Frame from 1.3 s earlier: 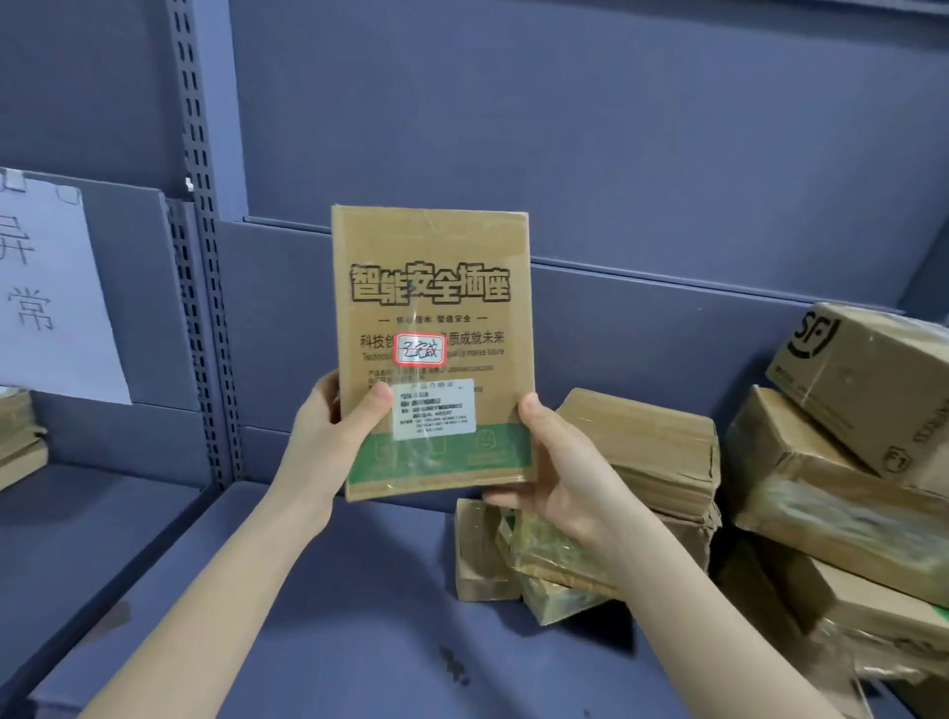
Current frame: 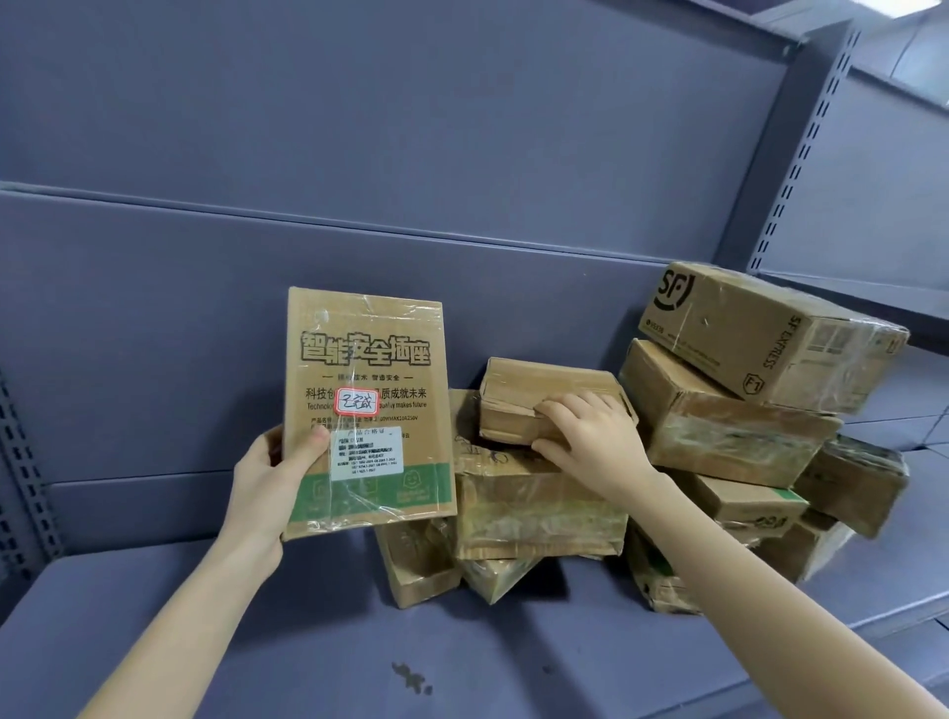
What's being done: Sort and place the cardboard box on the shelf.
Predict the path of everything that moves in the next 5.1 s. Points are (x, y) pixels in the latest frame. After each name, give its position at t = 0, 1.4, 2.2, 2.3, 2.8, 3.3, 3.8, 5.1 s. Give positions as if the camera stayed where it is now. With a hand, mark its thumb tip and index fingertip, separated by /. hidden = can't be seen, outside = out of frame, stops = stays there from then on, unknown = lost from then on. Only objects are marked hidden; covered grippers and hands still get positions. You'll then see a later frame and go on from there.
flat cardboard box with green stripe: (369, 411) (336, 395) (294, 413) (271, 420) (78, 640) outside hidden hidden
small brown box with white label: (552, 403) (513, 357) (433, 382) (409, 392) (265, 546) outside hidden hidden
left hand: (320, 424)/(315, 419) (292, 410)/(282, 407) (273, 424)/(267, 426) (253, 429)/(253, 434) (41, 614)/(47, 610) outside unknown
right hand: (537, 452)/(547, 431) (578, 320)/(568, 320) (496, 367)/(509, 345) (473, 377)/(484, 353) (334, 482)/(338, 453) outside/(87, 699) unknown

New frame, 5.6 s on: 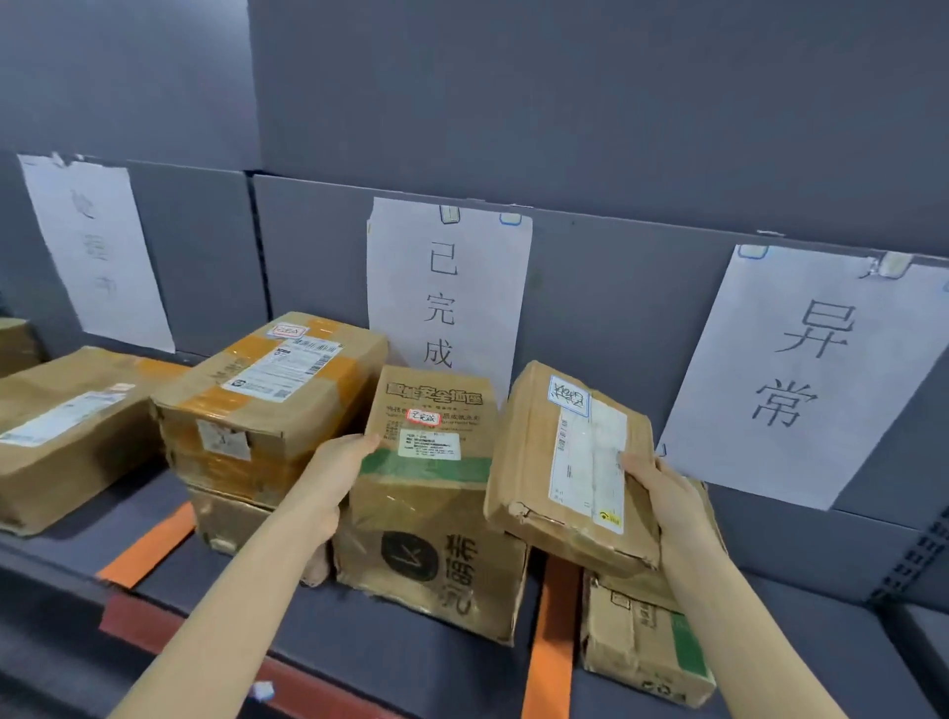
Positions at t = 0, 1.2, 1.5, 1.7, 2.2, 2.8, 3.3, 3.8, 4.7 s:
flat cardboard box with green stripe: (427, 442) (300, 450) stops
small brown box with white label: (574, 465) (576, 468) (544, 418) (534, 391) (542, 548) (561, 493) (489, 404) (408, 403) (395, 396)
left hand: (382, 432)/(400, 438) (449, 438)/(465, 398) (492, 398)/(476, 363) (482, 336)/(476, 314) (558, 408)/(587, 374) (449, 472)/(461, 422) (381, 442)/(385, 412) (368, 465)/(368, 408) (540, 462)/(526, 445)
right hand: (615, 454)/(611, 454) (640, 470)/(638, 466) (626, 448)/(667, 439) (710, 422)/(758, 388) (612, 526)/(605, 440) (614, 490)/(609, 487) (542, 402)/(533, 407) (453, 393)/(468, 386) (629, 488)/(645, 465)

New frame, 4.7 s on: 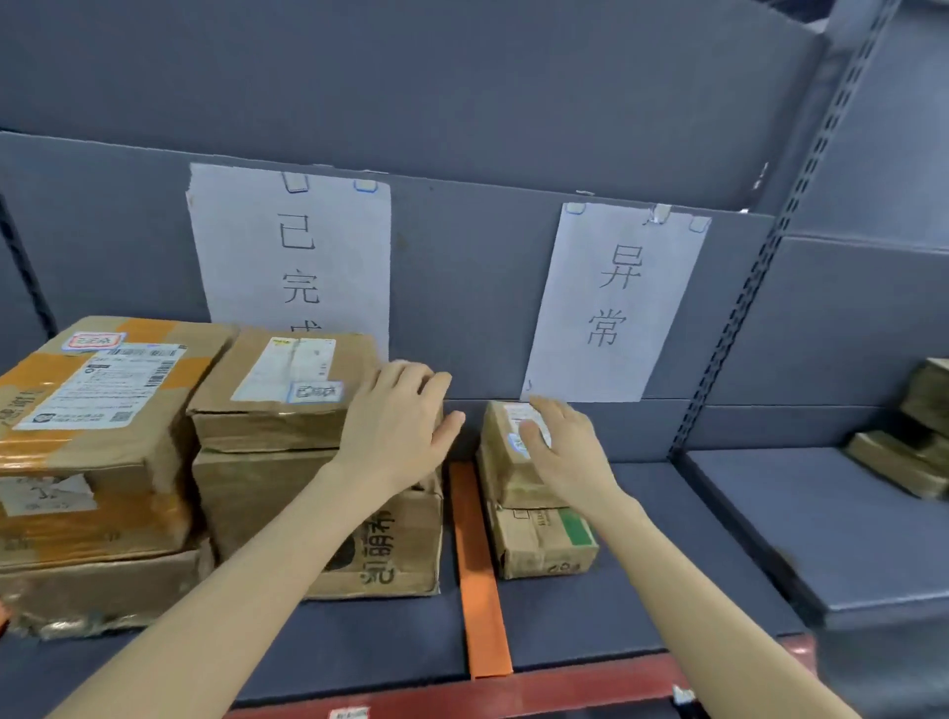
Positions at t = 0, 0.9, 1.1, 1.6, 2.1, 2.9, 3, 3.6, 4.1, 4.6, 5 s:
left hand: (452, 413)/(430, 404) outside/(920, 545) outside outside outside outside outside outside outside/(937, 418) outside outside/(948, 438)
right hand: (524, 416)/(528, 396) outside outside outside outside outside outside outside outside outside outside

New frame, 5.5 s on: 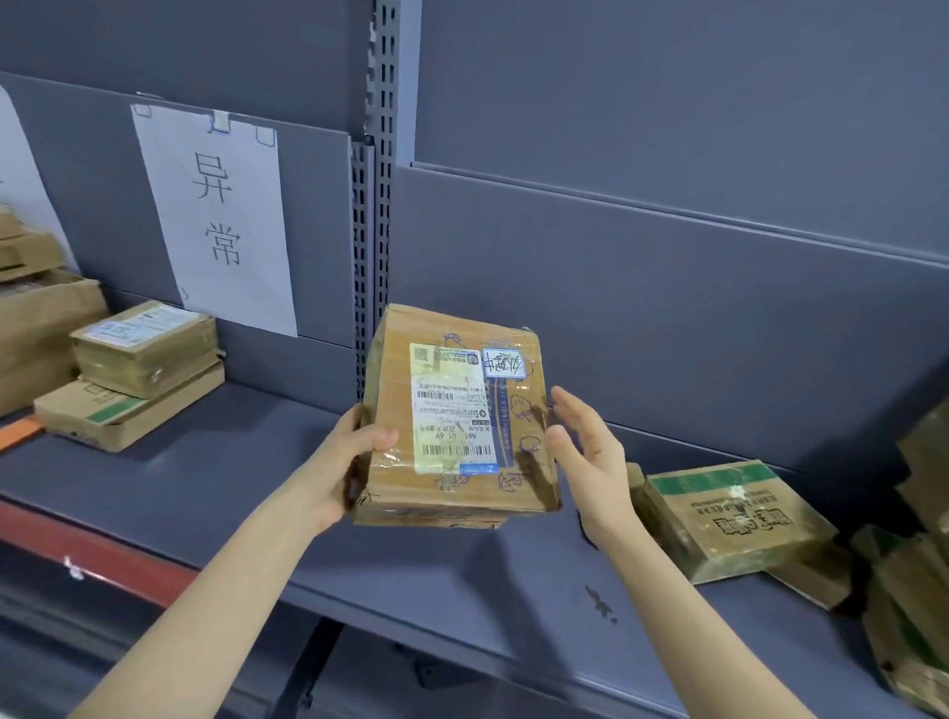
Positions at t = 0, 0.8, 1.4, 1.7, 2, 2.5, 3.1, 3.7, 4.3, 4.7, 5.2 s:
cardboard box with blue print: (455, 417) (342, 487) (349, 367) (292, 398) (162, 428) outside outside outside outside outside outside
left hand: (402, 443)/(405, 407) (245, 494)/(337, 382) (218, 386)/(105, 355) (286, 477)/(239, 441) (123, 526)/(80, 477) outside outside outside outside outside outside
right hand: (540, 423)/(550, 387) (422, 458)/(401, 337) (420, 368)/(461, 341) (362, 419)/(364, 409) (251, 449)/(246, 457) outside outside outside outside outside outside

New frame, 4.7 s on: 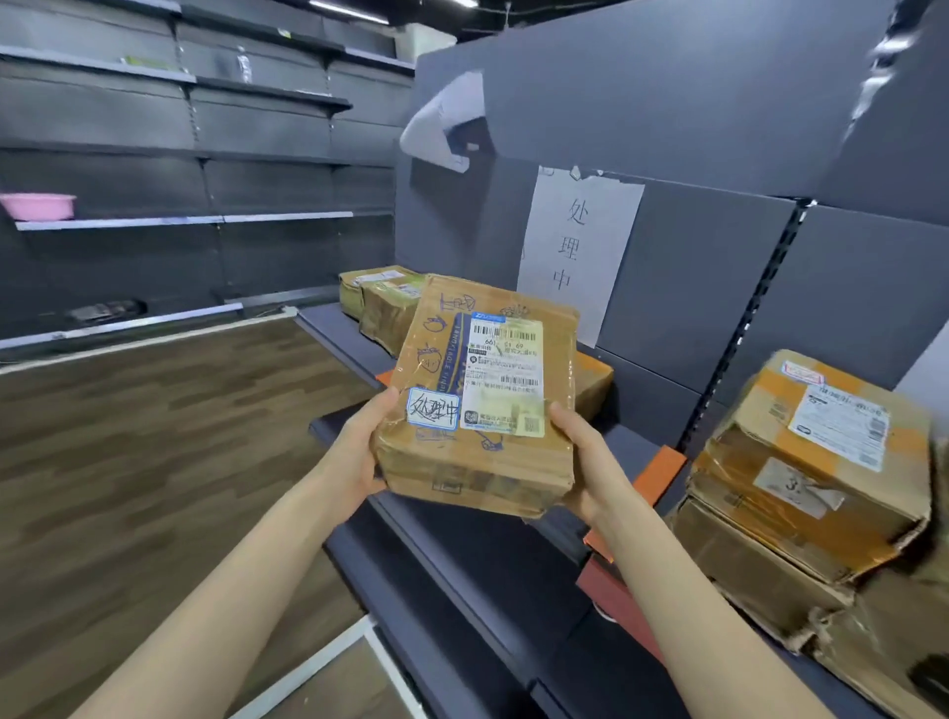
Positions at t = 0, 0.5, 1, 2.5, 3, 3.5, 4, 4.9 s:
cardboard box with blue print: (482, 394) (509, 340) (539, 336) stops
white paper sign reading 待处理: (442, 123) (442, 123) (442, 123) (442, 123) (442, 123) (442, 123) (419, 202) (433, 208)
left hand: (397, 389)/(427, 406) (443, 314)/(461, 320) (490, 295)/(504, 308) (430, 257)/(444, 262) (389, 180)/(393, 169) (394, 169)/(403, 161) (437, 194)/(444, 162) (448, 236)/(449, 182)
right hand: (542, 407)/(525, 407) (555, 328)/(535, 343) (573, 312)/(555, 322) (467, 266)/(489, 256) (443, 182)/(466, 168) (417, 189)/(427, 182) (448, 214)/(461, 189) (466, 213)/(475, 169)

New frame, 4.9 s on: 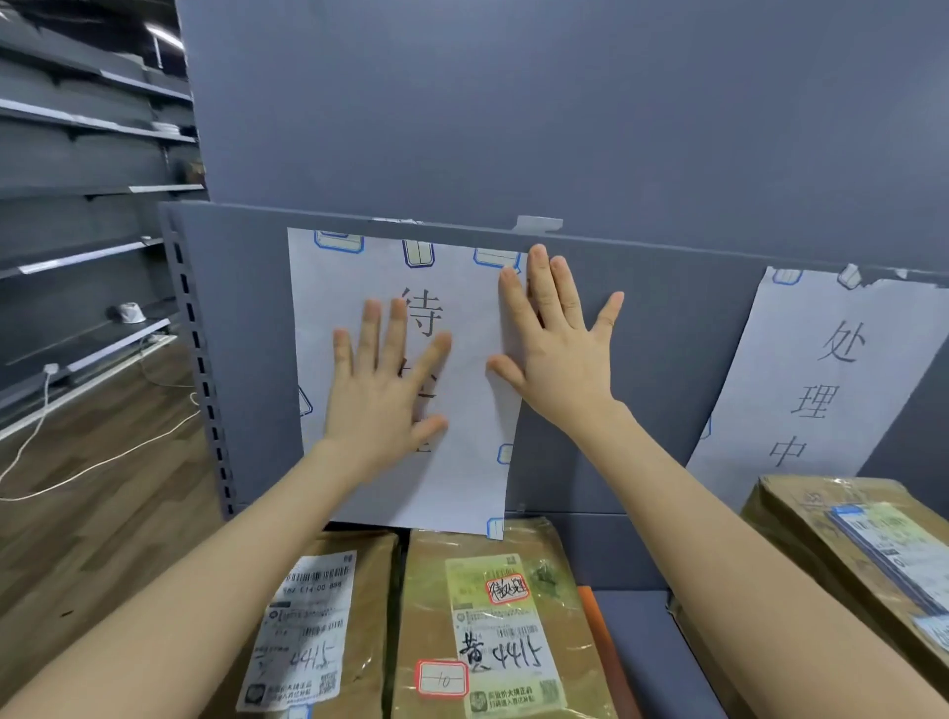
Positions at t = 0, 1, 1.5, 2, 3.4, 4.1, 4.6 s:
left hand: (441, 422)/(443, 310) (471, 527)/(486, 480) (479, 530)/(487, 501) (483, 519)/(501, 497) (277, 552)/(320, 503) (421, 480)/(379, 430) (384, 415)/(319, 482)
right hand: (496, 365)/(513, 271) (495, 363)/(507, 274) (503, 404)/(508, 314) (501, 401)/(507, 315) (498, 398)/(502, 313) (503, 408)/(505, 320) (504, 406)/(503, 320)

